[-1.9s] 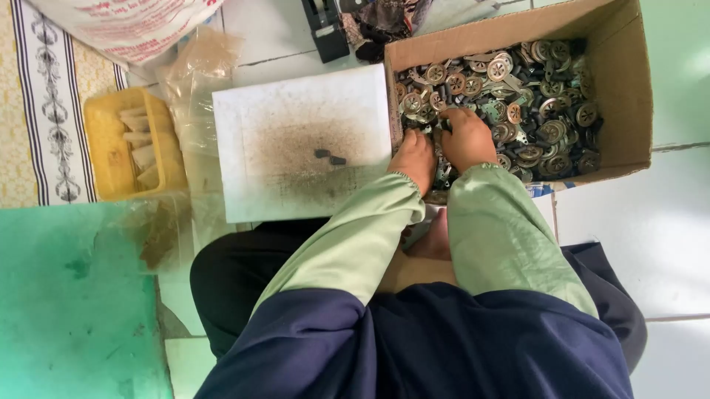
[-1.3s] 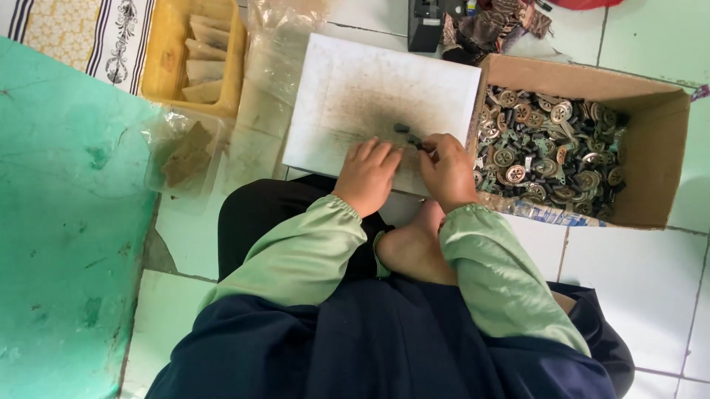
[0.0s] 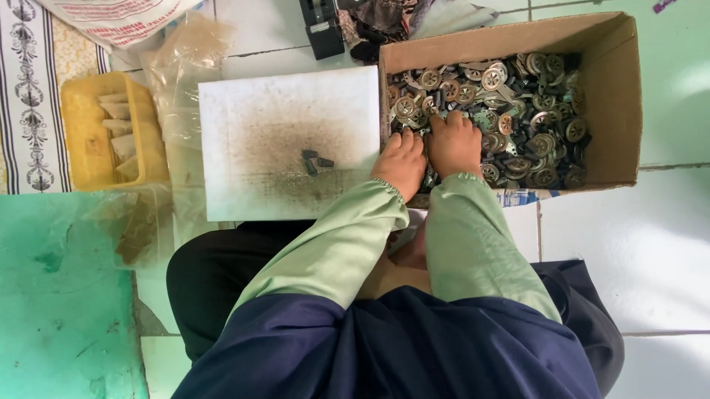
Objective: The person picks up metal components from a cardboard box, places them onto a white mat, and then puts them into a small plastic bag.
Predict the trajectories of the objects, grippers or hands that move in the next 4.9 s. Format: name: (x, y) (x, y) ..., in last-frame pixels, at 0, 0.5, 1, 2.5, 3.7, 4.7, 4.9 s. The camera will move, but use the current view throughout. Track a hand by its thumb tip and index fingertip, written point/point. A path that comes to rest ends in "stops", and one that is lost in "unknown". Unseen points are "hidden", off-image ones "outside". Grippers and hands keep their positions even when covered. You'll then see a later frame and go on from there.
left hand: (415, 167)/(413, 159) (411, 161)/(410, 154) (413, 170)/(417, 156) (315, 169)/(311, 147) (423, 170)/(398, 184) stops
right hand: (431, 138)/(437, 123) (439, 134)/(436, 127) (435, 140)/(444, 116) (326, 153)/(324, 142) (418, 143)/(426, 139) (415, 135)/(419, 126) (425, 136)/(430, 126)

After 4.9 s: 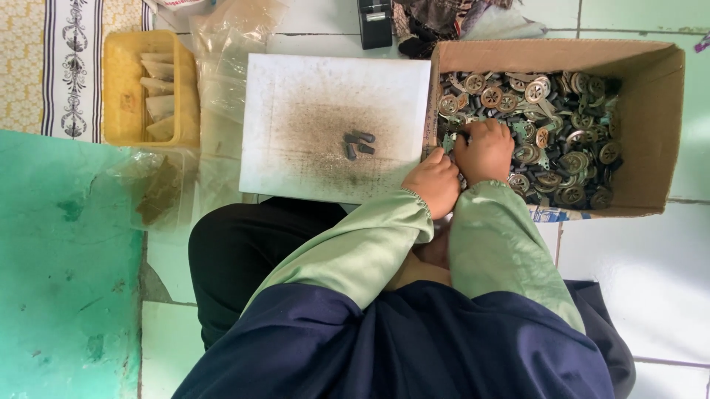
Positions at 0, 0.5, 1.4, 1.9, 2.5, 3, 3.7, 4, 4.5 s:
small dark cylindrical piece: hidden (380, 156) (359, 157) stops
left hand: (465, 170)/(437, 182) (349, 191)/(352, 174) (466, 197)/(460, 189) (478, 197)/(459, 185) (483, 194)/(463, 184) (480, 197)/(467, 177) (369, 192)/(371, 167) (376, 193)/(375, 168) (475, 215)/(465, 188)
right hand: (461, 141)/(468, 131) (378, 163)/(380, 152) (516, 174)/(520, 158) (474, 168)/(469, 151) (532, 154)/(528, 142) (494, 154)/(497, 144) (393, 163)/(398, 154) (385, 166)/(390, 155) (518, 151)/(515, 141)

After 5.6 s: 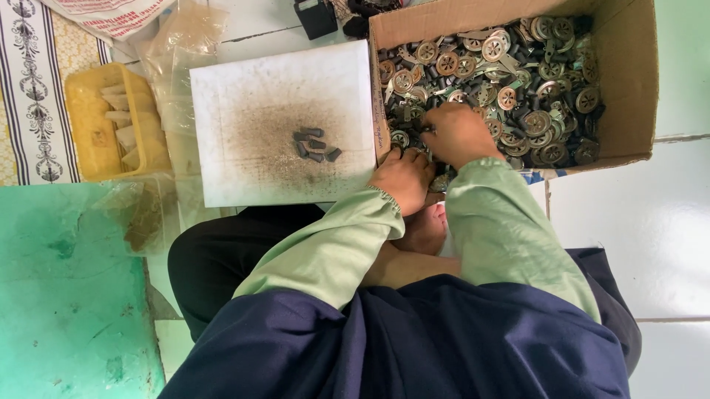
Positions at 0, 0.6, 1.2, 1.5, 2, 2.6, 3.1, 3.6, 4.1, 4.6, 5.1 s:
small dark cylindrical piece: hidden (419, 139) (320, 167) stops
small dark cylindrical piece: hidden hidden hidden hidden hidden hidden hidden hidden hidden (443, 94) (354, 171)
left hand: (439, 189)/(429, 172) (427, 182)/(422, 167) (315, 200)/(308, 180) (324, 203)/(320, 184) (421, 184)/(412, 168) (426, 183)/(406, 172) (420, 176)/(399, 174) (423, 182)/(401, 175) (424, 180)/(402, 173) (425, 176)/(408, 173) (325, 209)/(320, 197)
right hand: (427, 134)/(427, 125) (430, 137)/(431, 127) (328, 171)/(325, 162) (341, 188)/(337, 177) (484, 137)/(485, 124) (448, 118)/(449, 111) (450, 77)/(449, 77) (473, 90)/(471, 83) (451, 85)/(448, 87) (446, 96)/(444, 88) (353, 173)/(349, 165)

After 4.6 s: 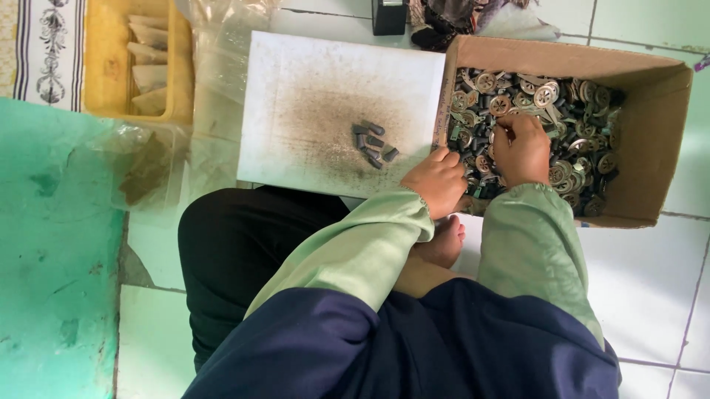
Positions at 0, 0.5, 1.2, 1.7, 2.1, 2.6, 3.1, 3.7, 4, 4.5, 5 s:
small dark cylindrical piece: (498, 125) (412, 176) (362, 151) stops
left hand: (469, 196)/(452, 190) (378, 207)/(377, 194) (348, 196)/(347, 182) (454, 231)/(460, 216) (474, 229)/(482, 202) (467, 229)/(481, 202) (463, 228)/(475, 202) (463, 227)/(479, 201) (464, 228)/(479, 200) (461, 228)/(481, 196) (466, 223)/(483, 195)
right hand: (501, 127)/(502, 120) (409, 178)/(411, 170) (430, 156)/(424, 145) (551, 172)/(553, 161) (513, 169)/(514, 159) (526, 155)/(521, 150) (528, 159)/(520, 151) (496, 161)/(492, 155) (482, 164)/(485, 164) (479, 151)/(470, 146) (480, 158)/(485, 146)

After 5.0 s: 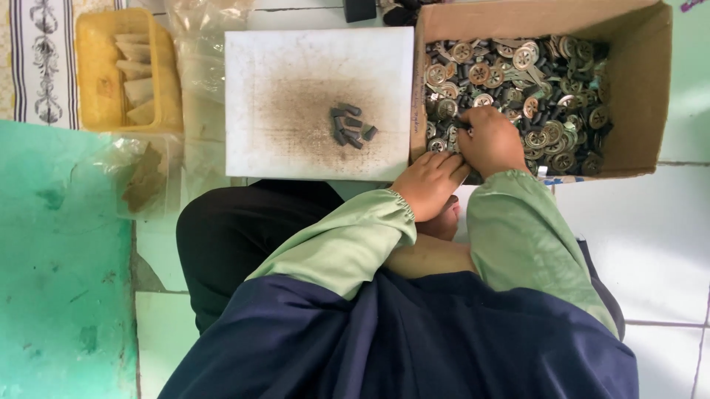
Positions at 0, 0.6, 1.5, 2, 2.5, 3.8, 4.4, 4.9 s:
small dark cylindrical piece: (461, 124) (341, 146) (322, 133) stops
left hand: (454, 199)/(467, 168) (321, 165)/(316, 142) (417, 196)/(420, 176) (432, 183)/(434, 170) (432, 184)/(430, 165) (430, 184)/(431, 163) (432, 188)/(432, 167) (431, 190)/(435, 161)
right hand: (462, 132)/(466, 120) (344, 151)/(343, 143) (480, 138)/(481, 131) (430, 148)/(434, 129) (450, 133)/(448, 123) (449, 139)/(452, 128) (435, 160)/(445, 136) (469, 124)/(472, 121)

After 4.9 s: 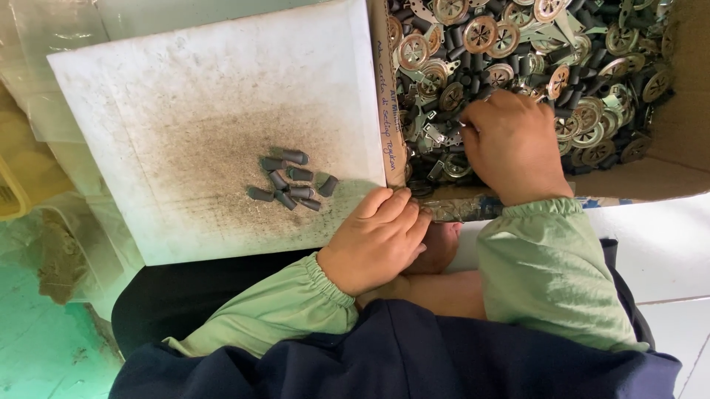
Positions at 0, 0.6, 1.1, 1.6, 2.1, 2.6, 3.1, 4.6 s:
left hand: (423, 246)/(425, 214) (424, 245)/(421, 219) (424, 244)/(424, 216) (425, 246)/(428, 212) (425, 244)/(428, 211) (425, 245)/(423, 216) (423, 237)/(423, 211) (244, 235)/(234, 224)
right hand: (467, 129)/(471, 125) (440, 158)/(448, 161) (425, 168)/(433, 161) (474, 123)/(476, 119) (462, 126)/(468, 118) (441, 158)/(442, 160) (440, 153)/(434, 152) (324, 184)/(319, 164)

